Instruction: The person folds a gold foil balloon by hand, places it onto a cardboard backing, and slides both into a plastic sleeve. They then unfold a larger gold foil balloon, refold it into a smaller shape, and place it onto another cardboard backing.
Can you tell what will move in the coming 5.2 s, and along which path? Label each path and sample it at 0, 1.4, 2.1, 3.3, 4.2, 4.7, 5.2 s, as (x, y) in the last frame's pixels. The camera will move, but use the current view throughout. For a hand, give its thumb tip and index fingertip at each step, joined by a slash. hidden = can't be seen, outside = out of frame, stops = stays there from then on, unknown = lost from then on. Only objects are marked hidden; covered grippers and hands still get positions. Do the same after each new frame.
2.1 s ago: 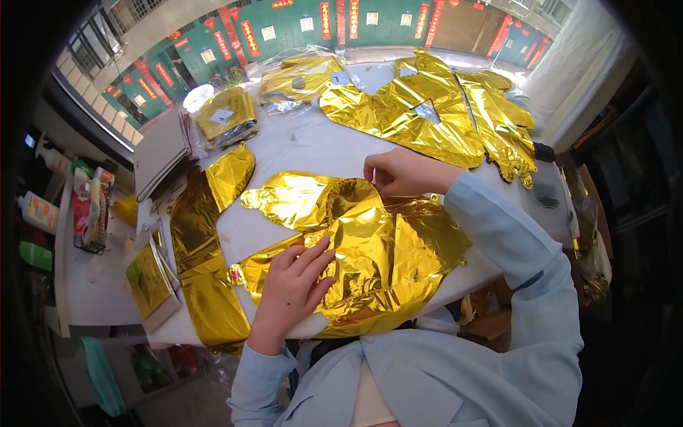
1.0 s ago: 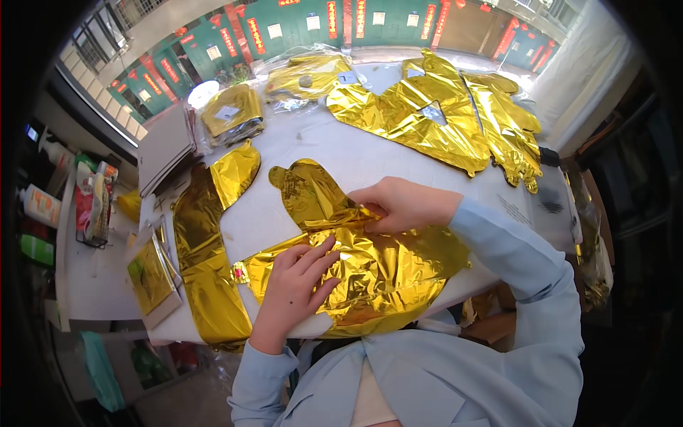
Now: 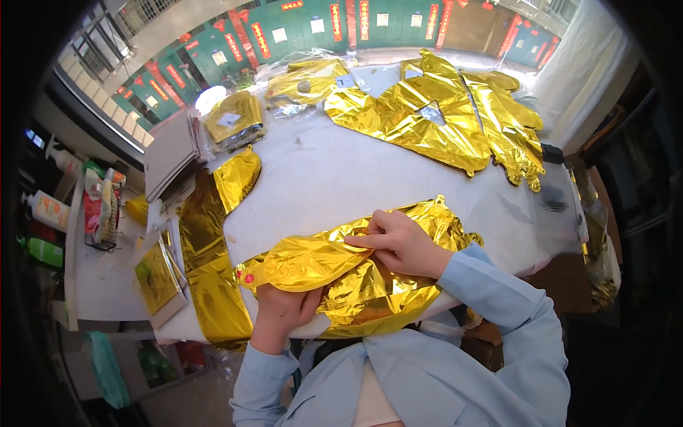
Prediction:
gold foil balloon with red valve stickers: (357, 272) (356, 270) (360, 269) (368, 264) (368, 262) (367, 257) (363, 255)
left hand: (321, 285)/(320, 264) (330, 277)/(316, 237) (329, 277)/(316, 236) (319, 274)/(313, 233) (316, 263)/(312, 223) (315, 263)/(321, 231) (310, 262)/(318, 225)
right hand: (374, 248)/(344, 242) (372, 256)/(359, 227) (425, 271)/(416, 224) (428, 220)/(421, 201) (424, 213)/(431, 198) (419, 198)/(417, 181) (419, 190)/(420, 182)

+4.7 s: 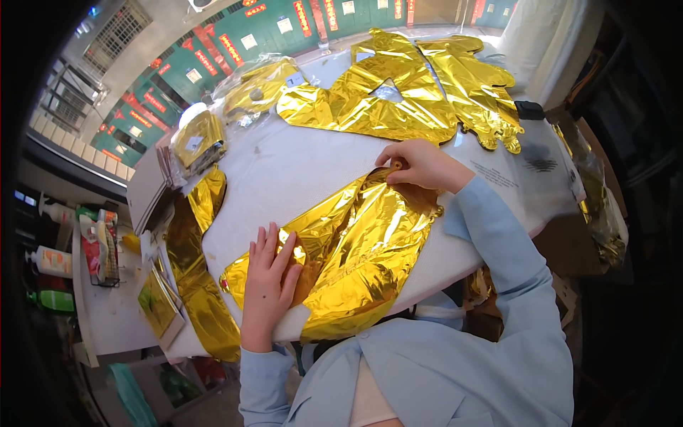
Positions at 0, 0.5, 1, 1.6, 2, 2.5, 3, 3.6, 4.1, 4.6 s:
gold foil balloon with red valve stickers: (341, 253) (336, 251) (336, 251) (332, 257) (337, 252) (337, 250) (328, 254) (317, 242) (320, 241) (323, 234)
left hand: (292, 266)/(292, 235) (284, 267)/(286, 230) (294, 266)/(278, 225) (311, 270)/(293, 231) (313, 268)/(294, 229) unknown
right hand: (386, 184)/(381, 166) (386, 175)/(386, 166) (389, 169)/(390, 162) (328, 249)/(304, 210) (360, 207)/(348, 168) (386, 318)/(358, 318) (374, 316)/(349, 316) (310, 245)/(306, 218) (304, 244)/(299, 214) (303, 242)/(304, 220)

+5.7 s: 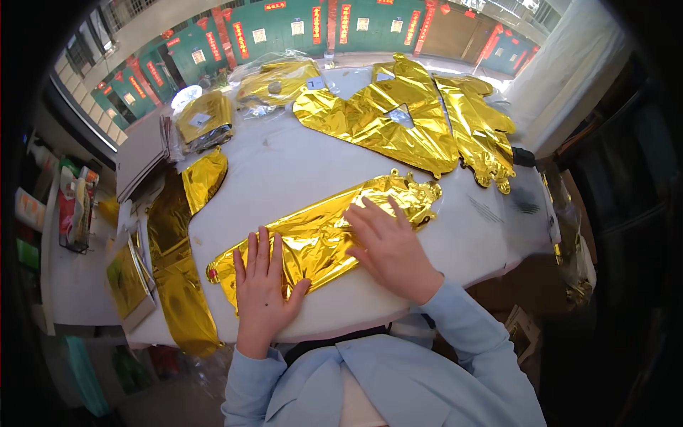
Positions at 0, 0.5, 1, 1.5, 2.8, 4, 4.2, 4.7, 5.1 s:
gold foil balloon with red valve stickers: (326, 235) (327, 230) (312, 239) (307, 246) (333, 254) (337, 267) (339, 270) (339, 267) (318, 239)
left hand: (304, 280)/(275, 236) (304, 280)/(275, 235) (308, 278)/(277, 233) (303, 275)/(271, 230) (321, 319)/(310, 280) (327, 319)/(343, 288) (321, 320)/(341, 288) (316, 317)/(338, 287) (311, 293)/(303, 265)
right hand: (350, 252)/(347, 213) (310, 252)/(312, 208) (331, 233)/(325, 186) (324, 244)/(307, 211) (405, 260)/(392, 231) (401, 297)/(375, 277) (395, 296)/(372, 281) (390, 273)/(377, 268) (355, 246)/(355, 244)

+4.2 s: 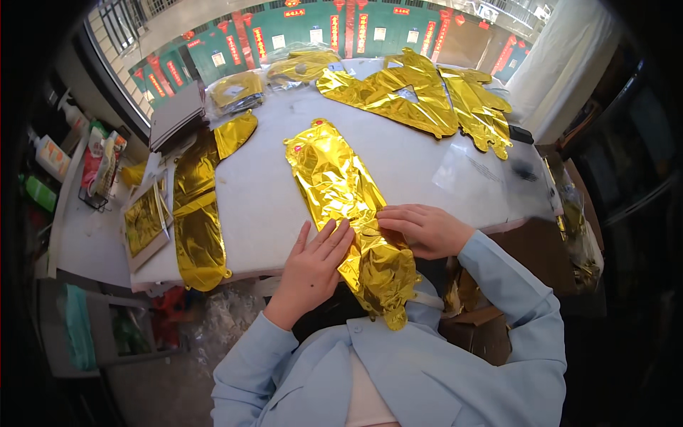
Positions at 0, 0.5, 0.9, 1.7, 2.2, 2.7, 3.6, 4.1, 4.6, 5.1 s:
gold foil balloon with red valve stickers: (350, 210) (350, 207) (333, 183) (333, 178) (338, 178) (350, 205) (347, 199) (319, 192) (283, 198) (283, 198)
left hand: (329, 262)/(351, 227) (325, 256)/(348, 225) (323, 229)/(317, 207) (312, 229)/(288, 200) (318, 250)/(299, 206) (321, 267)/(342, 241) (331, 269)/(337, 254) (228, 234)/(217, 213) (175, 170)/(175, 156) (185, 129)/(189, 127)
right hand: (402, 244)/(380, 223) (398, 221)/(385, 214) (366, 196)/(366, 197) (371, 193)/(371, 192) (390, 219)/(386, 210) (400, 242)/(392, 231) (397, 241)/(385, 224) (306, 256)/(306, 245) (284, 272)/(279, 250) (368, 230)/(364, 224)

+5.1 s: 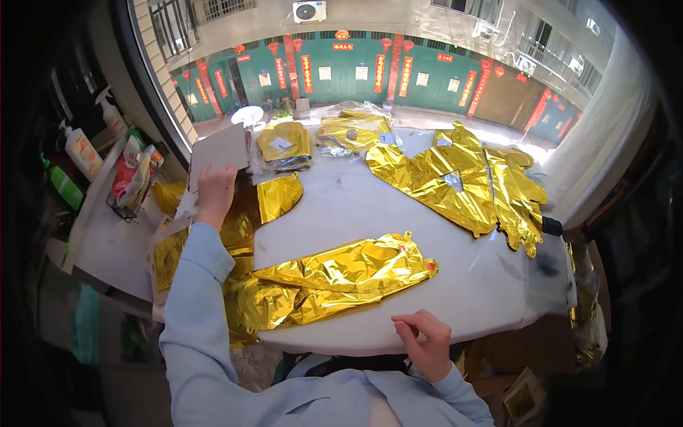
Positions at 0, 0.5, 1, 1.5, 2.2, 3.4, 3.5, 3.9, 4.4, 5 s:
gold foil balloon with red valve stickers: (326, 283) (326, 283) (370, 270) (358, 271) (367, 284) (298, 296) (298, 296) (285, 298) stops
grey cardboard backing card: (219, 156) (305, 274) (327, 295) (304, 291) (302, 293) (305, 293) (301, 293) (296, 290) stops
left hand: (228, 175)/(232, 173) (314, 320)/(327, 306) (353, 326)/(347, 290) (328, 315)/(319, 285) (333, 317)/(324, 287) (333, 319)/(331, 298) (331, 318)/(330, 298) (327, 327)/(328, 297) (323, 325)/(324, 298) (315, 329)/(314, 302)
right hand: (396, 325)/(394, 319) (424, 301)/(423, 296) (398, 290)/(394, 275) (373, 305)/(366, 281) (360, 260)/(366, 242) (326, 230)/(327, 226) (335, 232)/(334, 223) (314, 294)/(320, 258) (330, 322)/(329, 271) (328, 318)/(313, 284)

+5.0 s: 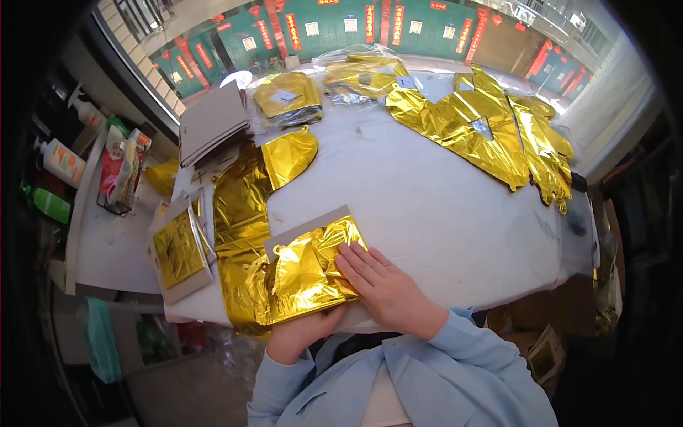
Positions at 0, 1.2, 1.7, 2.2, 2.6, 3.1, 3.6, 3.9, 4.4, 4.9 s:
gold foil balloon with red valve stickers: (307, 272) (303, 276) (299, 273) (314, 259) (397, 265) (436, 259) (436, 259) (395, 262) (379, 266) (372, 268)
grey cardboard backing card: (318, 265) (318, 267) (341, 316) (150, 350) (277, 306) (379, 269) (440, 244) (479, 257) (449, 259) (443, 261)
left hand: (347, 303)/(343, 273) (347, 309)/(333, 278) (321, 348)/(331, 316) (169, 410)/(158, 398) (280, 368)/(264, 342) (352, 325)/(384, 293) (406, 302)/(433, 275) (392, 306)/(401, 272) (375, 302)/(377, 279) (347, 277)/(325, 244)
right hand: (361, 289)/(342, 254) (332, 266)/(324, 226) (329, 260)/(325, 221) (352, 252)/(352, 213) (442, 259)/(442, 220) (443, 259)/(443, 219) (492, 260)/(468, 234) (515, 268)/(515, 219) (481, 268)/(488, 228) (439, 289)/(429, 260)

